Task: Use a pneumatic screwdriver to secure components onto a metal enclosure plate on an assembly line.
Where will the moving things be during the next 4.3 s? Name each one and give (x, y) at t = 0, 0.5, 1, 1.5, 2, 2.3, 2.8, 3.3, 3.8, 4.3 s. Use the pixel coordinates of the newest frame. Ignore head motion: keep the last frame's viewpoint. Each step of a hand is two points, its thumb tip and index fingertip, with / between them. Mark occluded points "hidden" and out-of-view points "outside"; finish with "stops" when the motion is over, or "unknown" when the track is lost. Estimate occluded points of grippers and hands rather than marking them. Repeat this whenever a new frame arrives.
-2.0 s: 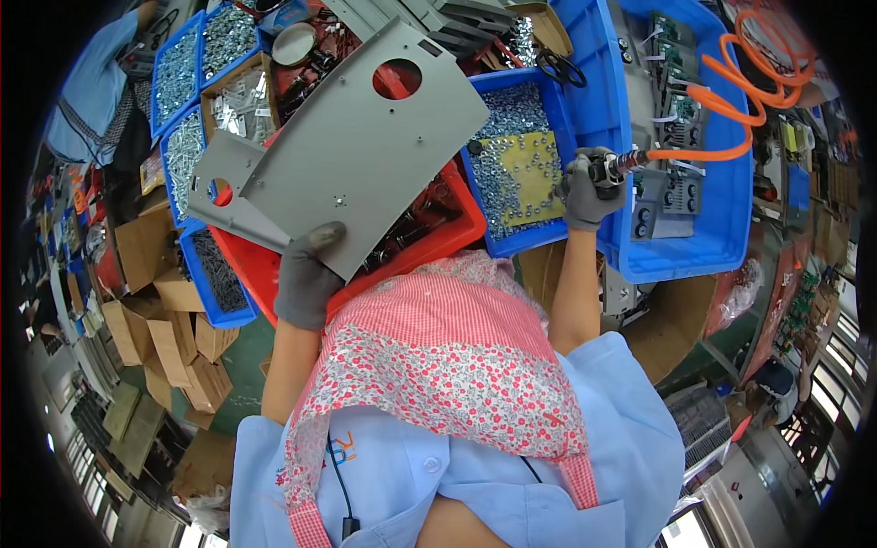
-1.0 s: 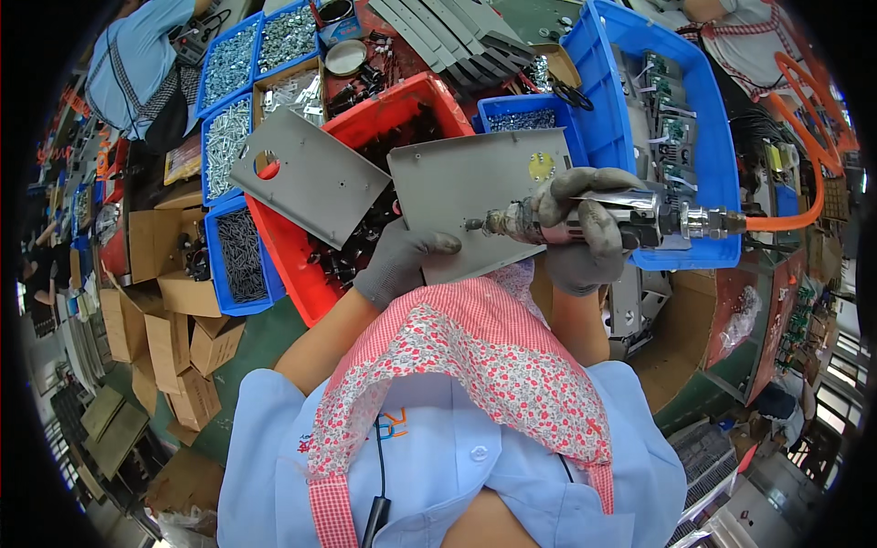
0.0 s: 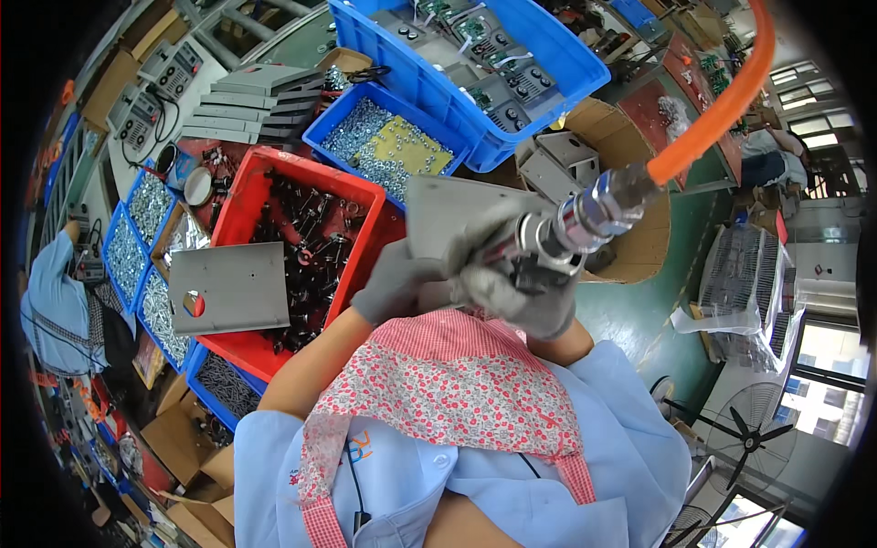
pneumatic screwdriver: (528, 247) (521, 251) (484, 210) (475, 200) (454, 208) (483, 211) (461, 204) (410, 174) (388, 178) (379, 168)
gray metal plate with round hole: (230, 288) (230, 288) (227, 290) (233, 276) (384, 224) (428, 215) (400, 219) (337, 204) (314, 214) (314, 201)
left hand: (451, 266)/(455, 239) (445, 223)/(450, 210) (239, 307)/(222, 318) (245, 308)/(250, 306) (361, 241)/(354, 215) (298, 229)/(286, 220) (296, 251)/(288, 241) (258, 246)/(298, 225) (308, 258)/(329, 235) (317, 251)/(324, 233)
right hand: (456, 274)/(463, 249) (493, 249)/(496, 223) (455, 213)/(453, 192) (448, 212)/(444, 191) (432, 230)/(424, 198) (465, 224)/(467, 210) (441, 209)/(443, 197) (389, 162)/(384, 155) (367, 164)/(367, 164) (357, 159)/(360, 159)

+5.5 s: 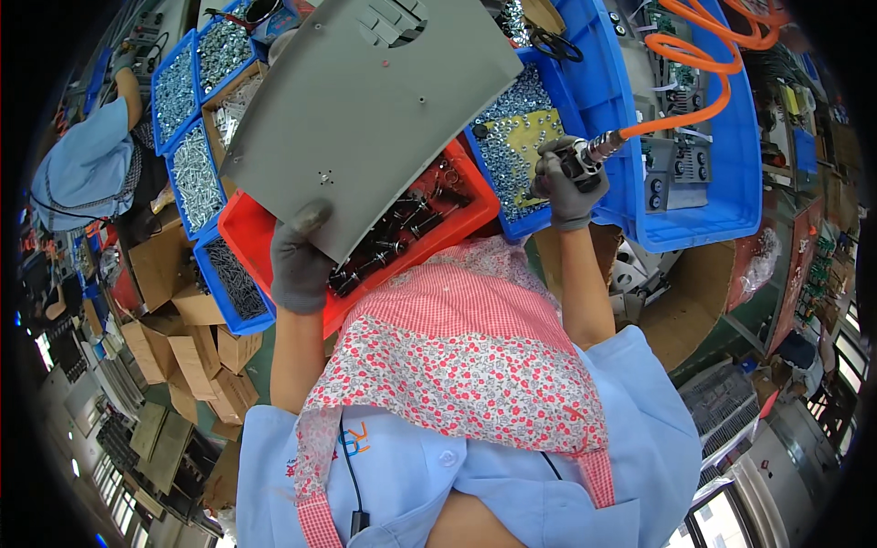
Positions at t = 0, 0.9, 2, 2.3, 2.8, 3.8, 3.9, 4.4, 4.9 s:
pneumatic screwdriver: (575, 164) (633, 248) (532, 357) (527, 394) (563, 426) (607, 342) (616, 335) (625, 305) (593, 323)
gray metal plate with round hole: (367, 116) (399, 161) (460, 232) (467, 248) (490, 274) hidden hidden hidden hidden
gray metal plate with round hole: hidden hidden hidden hidden hidden hidden hidden outside (498, 33)
left hand: (310, 218)/(312, 180) (373, 224)/(374, 190) (426, 283)/(428, 251) (432, 292)/(434, 262) (461, 298)/(474, 270) (439, 12)/outside (469, 10)/outside (459, 6)/(458, 6) (430, 72)/(435, 67)
right hand: (546, 155)/(554, 144) (655, 257)/(680, 203) (508, 335)/(544, 304) (489, 369)/(522, 358) (484, 431)/(504, 425) (580, 326)/(596, 314) (582, 322)/(596, 312) (597, 297)/(613, 292) (565, 313)/(578, 297)

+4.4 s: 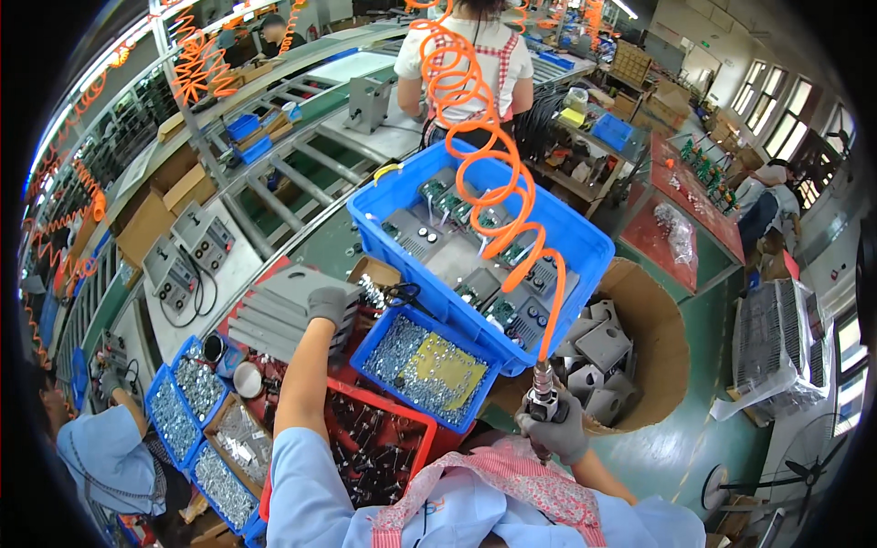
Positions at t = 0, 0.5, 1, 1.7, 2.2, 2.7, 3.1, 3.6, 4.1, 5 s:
pneumatic screwdriver: (541, 407) (527, 435) (474, 433) (493, 444) (504, 440) (493, 436) (487, 435) (481, 433) (482, 356) (447, 350)
gray metal plate with round hole: (308, 290) (353, 331) (399, 435) (446, 456) (449, 448) (435, 455) (430, 459) (427, 457) (325, 413) (341, 418)
small black component with metal stud: hidden hidden hidden (377, 461) (331, 450) hidden hidden hidden hidden hidden
left hand: (335, 303)/(335, 303) (338, 372)/(338, 369) (340, 458)/(350, 449) (388, 466)/(377, 459) (338, 463)/(328, 436) (360, 461)/(382, 442) (378, 483)/(404, 466) (412, 490)/(420, 468) (328, 486)/(327, 463) (335, 470)/(343, 459)
right hand: (520, 420)/(527, 408) (505, 444)/(505, 430) (460, 445)/(456, 425) (476, 447)/(478, 433) (490, 436)/(487, 422) (477, 429)/(472, 421) (470, 430)/(468, 422) (464, 429)/(464, 423) (463, 347)/(462, 339) (430, 349)/(429, 342)

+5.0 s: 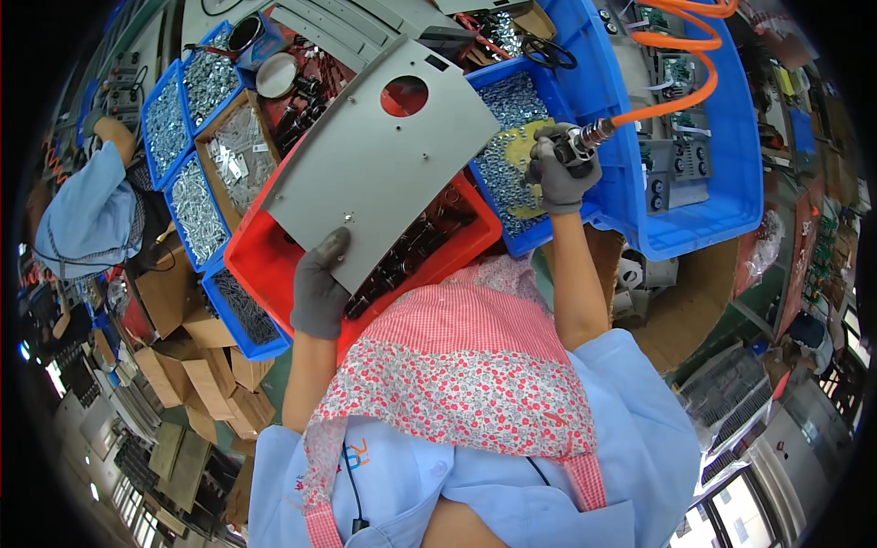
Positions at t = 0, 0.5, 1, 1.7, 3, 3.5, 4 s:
pneumatic screwdriver: (565, 153) (603, 171) (569, 300) (562, 395) (614, 355) (614, 352) (588, 338)
gray metal plate with round hole: (380, 162) (378, 191) (446, 239) (473, 274) hidden hidden hidden
gray metal plate with round hole: hidden hidden hidden hidden (389, 2) outside (425, 50)
left hand: (338, 233)/(354, 218) (358, 241)/(360, 214) (425, 281)/(423, 251) (443, 315)/(446, 278) (429, 60)/(427, 46) (449, 36)/(441, 31) (401, 90)/(408, 83)
right hand: (545, 137)/(551, 130) (580, 147)/(592, 131) (565, 288)/(572, 235) (551, 390)/(573, 345) (598, 342)/(614, 331) (591, 339)/(610, 329) (565, 325)/(580, 315)

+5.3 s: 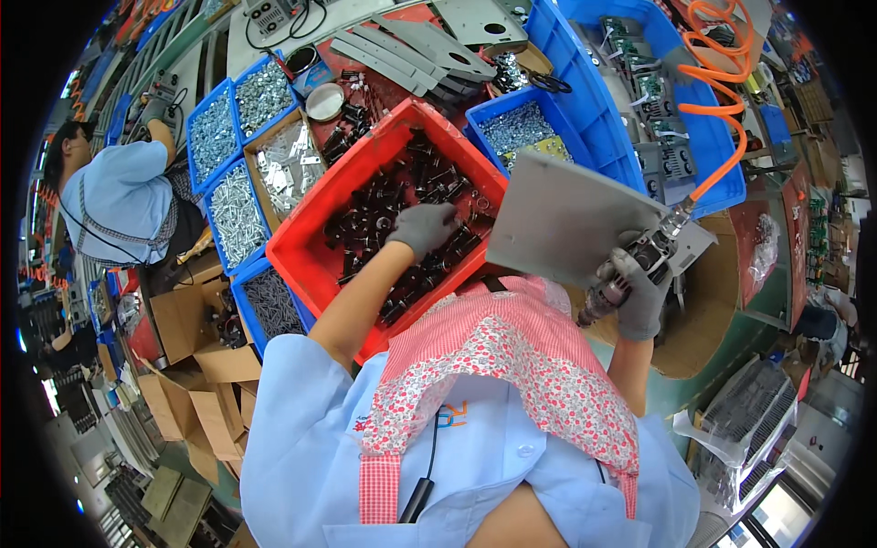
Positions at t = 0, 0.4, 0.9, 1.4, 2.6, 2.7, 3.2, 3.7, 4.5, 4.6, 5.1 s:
pneumatic screwdriver: (630, 269) (618, 269) (618, 268) (590, 244) (612, 156) (601, 150) (581, 138) (573, 147) (573, 162) (575, 165) (647, 181)
gray metal plate with round hole: (582, 226) (575, 248) (566, 250) (530, 228) (427, 136) (431, 142) (434, 143) (434, 152) (431, 148) (432, 148) (449, 171)
left hand: (455, 221)/(447, 214) (448, 221)/(437, 210) (452, 204)/(464, 199) (452, 233)/(494, 228) (379, 220)/(396, 201) (385, 222)/(403, 205) (397, 219)/(405, 205) (400, 219)/(410, 207) (411, 208)/(416, 196) (414, 209)/(417, 196) (434, 227)/(437, 208)
right hand: (620, 253)/(626, 238) (601, 260)/(609, 243) (607, 252)/(609, 238) (585, 214)/(579, 208) (599, 141)/(608, 133) (590, 135)/(597, 128) (564, 128)/(571, 118) (552, 142)/(559, 132) (552, 165)/(560, 151) (552, 163)/(559, 150) (662, 166)/(666, 143)

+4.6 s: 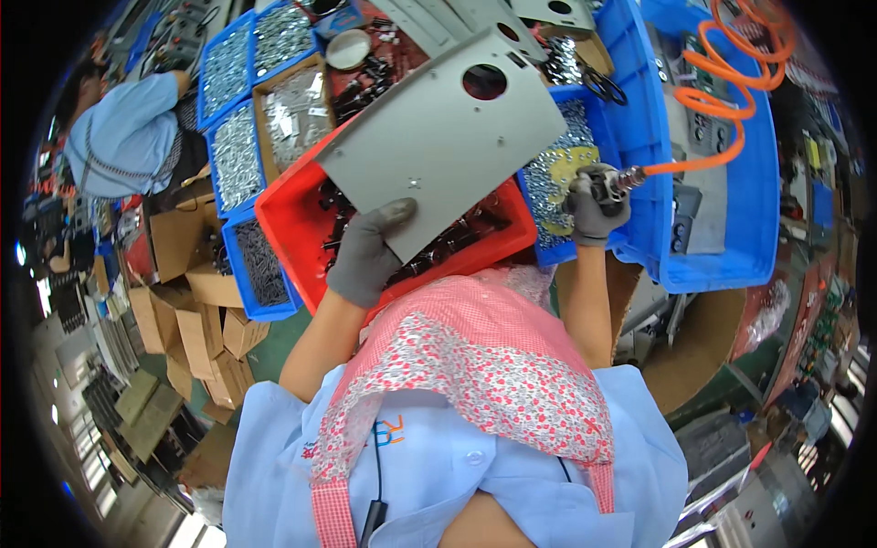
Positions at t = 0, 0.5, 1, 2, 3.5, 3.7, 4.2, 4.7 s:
pneumatic screwdriver: (603, 188) (669, 264) (580, 333) (581, 484) (619, 339) (609, 343) (586, 300) (573, 287)
gray metal plate with round hole: (438, 141) (453, 171) (494, 235) (656, 386) hidden hidden hidden hidden
gray metal plate with round hole: (497, 23) (497, 23) (497, 23) (497, 23) (497, 28) (510, 34) (535, 222) (546, 228)
left hand: (405, 206)/(415, 186) (422, 230)/(433, 205) (460, 279)/(467, 252) (598, 392)/(616, 374) (470, 19)/(467, 25) (462, 34)/(459, 39) (508, 240)/(503, 231) (521, 257)/(520, 249)
right hand: (578, 178)/(591, 166) (694, 256)/(710, 231) (567, 318)/(603, 284) (515, 470)/(540, 454) (598, 325)/(615, 317) (590, 327)/(608, 317) (576, 281)/(587, 271) (562, 265)/(574, 262)

